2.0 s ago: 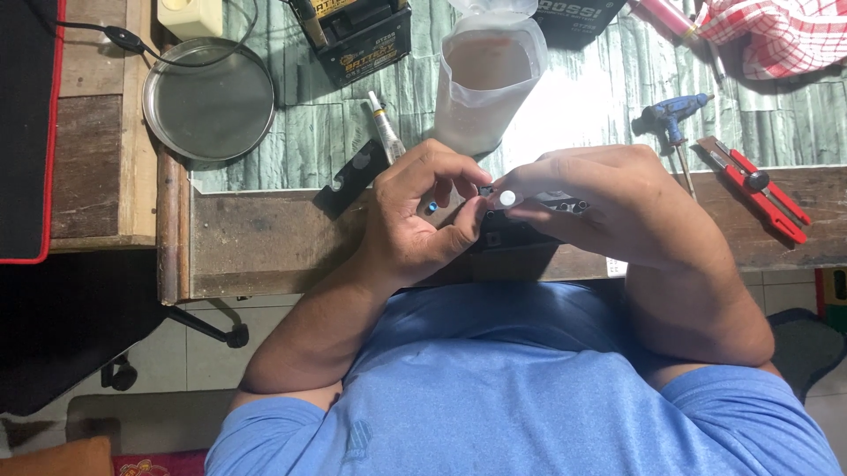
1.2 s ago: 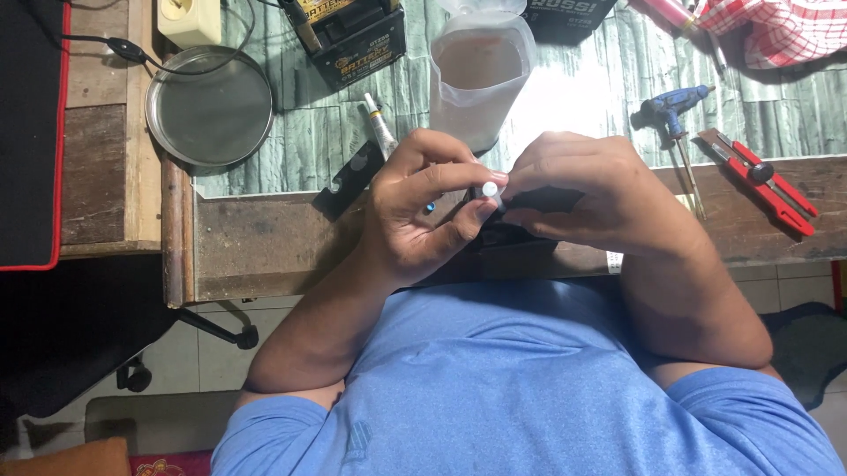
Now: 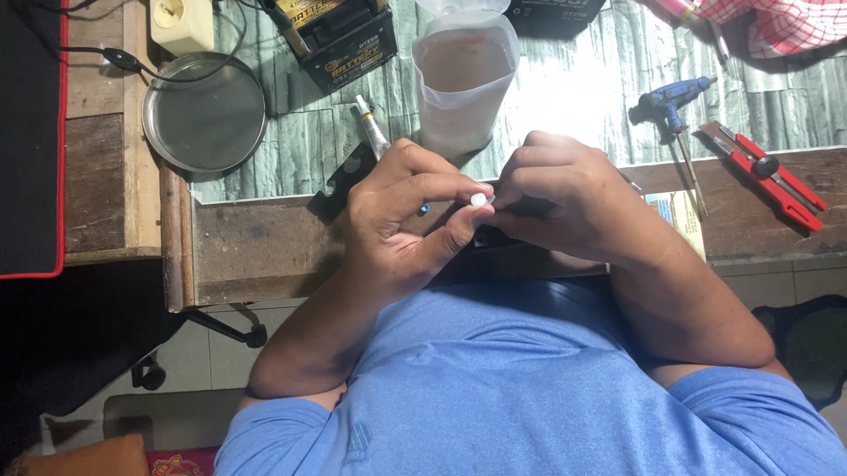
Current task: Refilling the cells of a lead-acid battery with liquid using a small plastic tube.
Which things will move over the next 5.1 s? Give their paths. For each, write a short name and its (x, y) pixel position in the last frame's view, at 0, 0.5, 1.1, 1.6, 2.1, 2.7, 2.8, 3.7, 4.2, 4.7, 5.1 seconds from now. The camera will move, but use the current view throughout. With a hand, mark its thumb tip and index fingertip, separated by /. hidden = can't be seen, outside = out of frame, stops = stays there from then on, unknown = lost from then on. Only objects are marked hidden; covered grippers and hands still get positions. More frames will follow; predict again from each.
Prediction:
small clear plastic syringe with white plunger: (483, 202) (481, 200) (475, 198) (479, 199) (481, 191) (482, 189) (482, 188) (473, 200) (546, 188) (512, 199) (513, 203)
left hand: (484, 210)/(484, 194) (475, 199)/(471, 181) (457, 180)/(453, 156) (472, 216)/(462, 150) (490, 208)/(482, 194) (486, 210)/(489, 190) (490, 210)/(489, 187) (488, 209)/(491, 192) (465, 192)/(477, 176) (498, 203)/(507, 184) (507, 215)/(521, 195)
right hand: (483, 215)/(504, 209) (483, 213)/(501, 211) (482, 215)/(498, 211) (484, 217)/(502, 210) (493, 221)/(501, 197) (478, 213)/(487, 155) (479, 213)/(488, 154) (485, 207)/(480, 185) (560, 175)/(592, 158) (527, 202)/(533, 185) (526, 221)/(531, 207)

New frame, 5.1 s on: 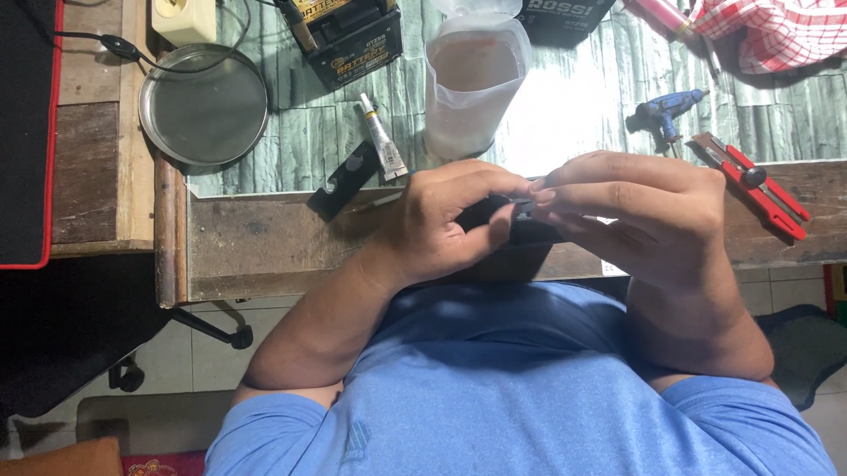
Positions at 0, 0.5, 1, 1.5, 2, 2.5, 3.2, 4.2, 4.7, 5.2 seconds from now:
small clear plastic syringe with white plunger: (525, 201) (535, 200) (549, 196) (561, 189) (561, 186) (538, 198) (577, 189) (558, 197) (570, 189) (574, 188)
left hand: (519, 213)/(532, 194) (525, 213)/(536, 181) (525, 211)/(528, 185) (524, 211)/(527, 188) (490, 202)/(526, 160) (525, 213)/(531, 200) (558, 207)/(573, 187) (536, 214)/(549, 151) (539, 210)/(545, 162) (540, 214)/(546, 152)
right hand: (539, 218)/(544, 205) (544, 209)/(553, 201) (552, 198)/(597, 176) (594, 169)/(659, 155) (587, 155)/(640, 156) (540, 198)/(552, 184) (578, 181)/(601, 173) (565, 191)/(584, 194) (591, 165)/(636, 171) (611, 158)/(649, 157)

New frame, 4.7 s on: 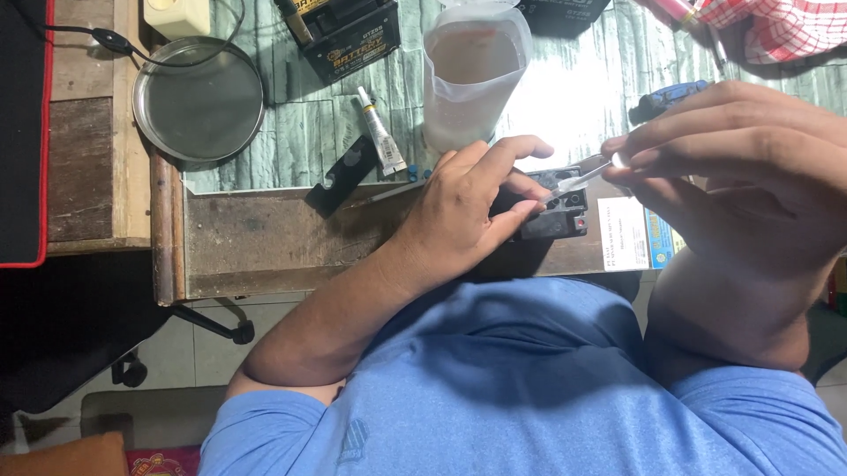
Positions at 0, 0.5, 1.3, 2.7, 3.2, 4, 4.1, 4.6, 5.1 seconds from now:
small clear plastic syringe with white plunger: (572, 184) (576, 183) (582, 182) (557, 187) (588, 185) (586, 186) (586, 186) (581, 187) (598, 180)
left hand: (539, 206)/(545, 156) (540, 209)/(547, 146) (543, 210)/(554, 194) (535, 203)/(550, 187) (538, 194)/(561, 173) (561, 208)/(579, 179) (562, 206)/(580, 181) (560, 204)/(581, 159) (560, 202)/(577, 163)
right hand: (594, 160)/(641, 165) (615, 152)/(654, 151) (625, 156)/(663, 158) (564, 195)/(571, 187) (596, 179)/(631, 161) (586, 195)/(609, 172) (583, 197)/(605, 175) (584, 189)/(630, 165) (624, 158)/(728, 126)

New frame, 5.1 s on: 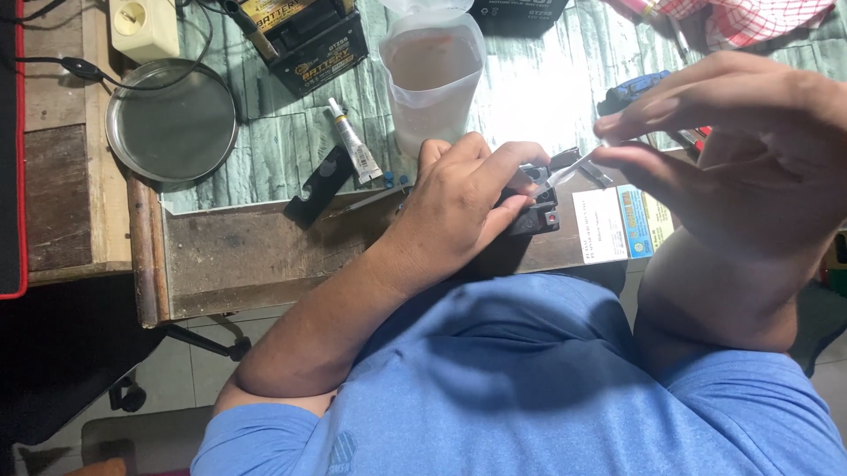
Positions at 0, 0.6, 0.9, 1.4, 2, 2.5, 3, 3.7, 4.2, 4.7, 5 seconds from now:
small clear plastic syringe with white plunger: (559, 176) (561, 176) (562, 175) (566, 178) (569, 182) (579, 175) stops
left hand: (529, 199)/(540, 161) (526, 202)/(539, 162) (526, 204)/(540, 156) (503, 204)/(538, 147) (495, 203)/(531, 154) (450, 216)/(473, 180) (445, 214)/(456, 180) stops
right hand: (576, 154)/(666, 118) (599, 146)/(676, 122) (605, 149)/(670, 128) (593, 148)/(636, 139) (558, 195)/(601, 122) (560, 193)/(593, 129) (556, 198)/(601, 140) (563, 192)/(611, 134) stops

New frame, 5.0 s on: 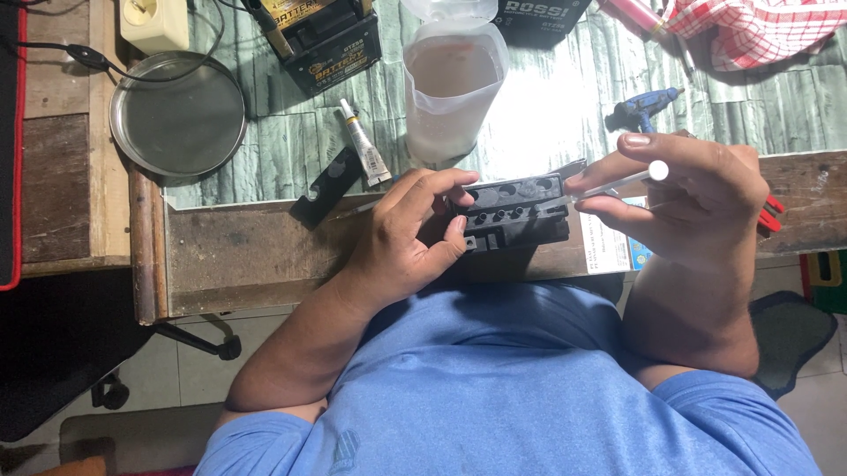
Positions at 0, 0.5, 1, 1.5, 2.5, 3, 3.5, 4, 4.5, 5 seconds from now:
left hand: (460, 218)/(473, 180) (469, 224)/(473, 181) (468, 225)/(473, 181) (491, 261)/(484, 188) stops

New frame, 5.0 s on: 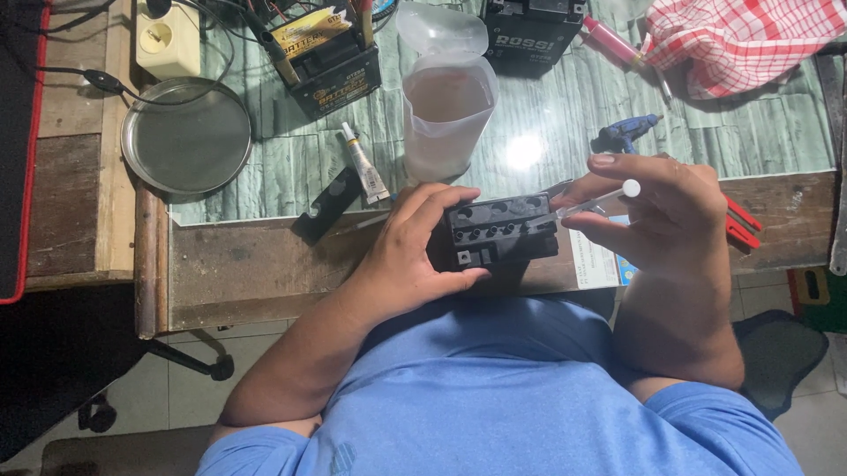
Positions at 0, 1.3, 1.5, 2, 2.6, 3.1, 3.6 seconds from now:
right hand: (564, 226)/(595, 163) (567, 228)/(638, 159) (565, 228)/(641, 156) (564, 227)/(642, 157) (563, 220)/(642, 156) (563, 227)/(649, 160) (581, 218)/(684, 155)

